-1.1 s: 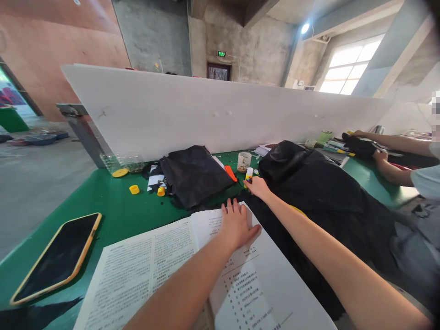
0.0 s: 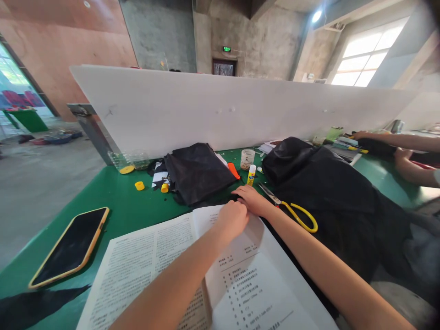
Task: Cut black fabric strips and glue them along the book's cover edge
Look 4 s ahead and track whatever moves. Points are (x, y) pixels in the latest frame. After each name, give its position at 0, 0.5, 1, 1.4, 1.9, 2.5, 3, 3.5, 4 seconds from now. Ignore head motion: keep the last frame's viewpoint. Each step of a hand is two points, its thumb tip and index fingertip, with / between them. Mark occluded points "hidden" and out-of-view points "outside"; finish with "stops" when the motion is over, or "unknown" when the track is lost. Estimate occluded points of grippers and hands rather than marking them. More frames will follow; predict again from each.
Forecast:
black fabric book covering: (270, 228) (269, 226) (271, 226) (272, 223) (274, 225) (282, 241) (272, 211) (286, 248) (277, 215)
left hand: (246, 212)/(243, 211) (231, 208)/(228, 199) (232, 209)/(232, 206) (235, 212)/(241, 207) (241, 210)/(245, 209) (235, 229)/(229, 210) (235, 230)/(230, 209) (235, 230)/(231, 212) (234, 229)/(233, 211)
right hand: (239, 198)/(232, 194) (243, 199)/(241, 200) (247, 202)/(242, 205) (252, 196)/(249, 202) (255, 200)/(252, 204) (257, 210)/(255, 213) (233, 217)/(225, 203) (240, 222)/(240, 201) (234, 226)/(232, 206)

